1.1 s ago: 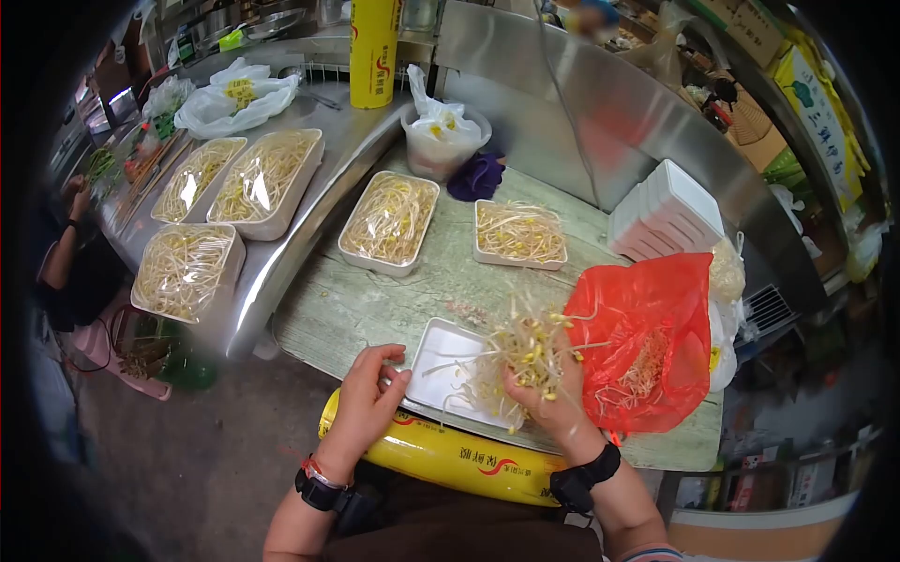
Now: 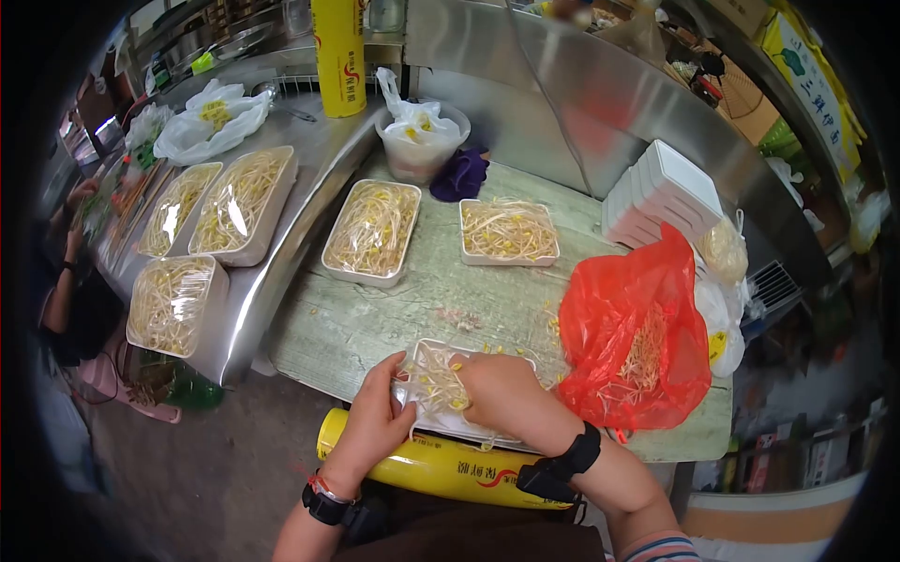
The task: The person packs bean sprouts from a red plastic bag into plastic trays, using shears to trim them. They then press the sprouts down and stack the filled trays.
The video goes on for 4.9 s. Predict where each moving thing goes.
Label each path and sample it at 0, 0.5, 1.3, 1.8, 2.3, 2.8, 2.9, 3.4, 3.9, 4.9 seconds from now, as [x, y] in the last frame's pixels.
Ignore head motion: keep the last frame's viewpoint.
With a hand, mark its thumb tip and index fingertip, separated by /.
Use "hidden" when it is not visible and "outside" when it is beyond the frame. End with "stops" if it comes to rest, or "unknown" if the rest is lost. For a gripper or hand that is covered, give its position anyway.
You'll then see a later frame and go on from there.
handful of bean sprouts: [447, 385] [449, 380] [452, 396] [465, 389] [486, 397] [485, 402] [483, 399] [496, 395] [499, 397] [480, 398]
white plastic tray: [471, 391] [476, 392] [494, 393] [486, 388] [490, 388] [489, 394] [483, 395] [493, 396] [495, 398] [471, 401]
left hand: [410, 410]/[401, 356] [445, 407]/[404, 337] [470, 420]/[467, 345] [458, 424]/[466, 339] [473, 435]/[491, 363] [480, 427]/[485, 357] [478, 429]/[486, 357] [476, 429]/[478, 352] [477, 410]/[479, 360] [469, 395]/[467, 347]
right hand: [470, 408]/[456, 368] [466, 407]/[460, 368] [457, 413]/[455, 378] [481, 428]/[480, 364] [497, 432]/[502, 363] [496, 425]/[485, 372] [492, 424]/[483, 368] [544, 412]/[559, 366] [539, 395]/[535, 369] [501, 386]/[509, 348]

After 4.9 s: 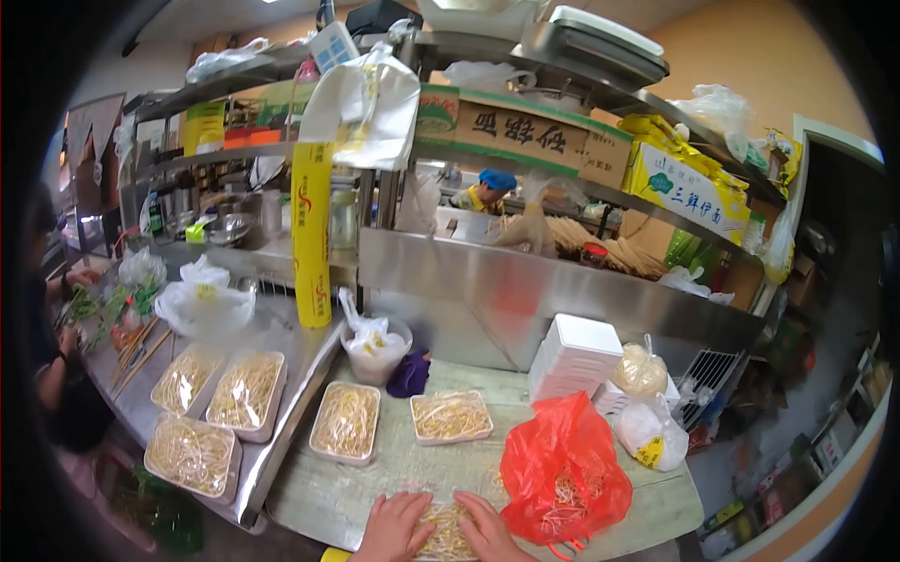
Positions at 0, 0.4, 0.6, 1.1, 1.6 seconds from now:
right hand: [458, 521]/[460, 496] [445, 517]/[444, 497] [460, 516]/[458, 495] [447, 548]/[440, 497] [453, 544]/[445, 497]

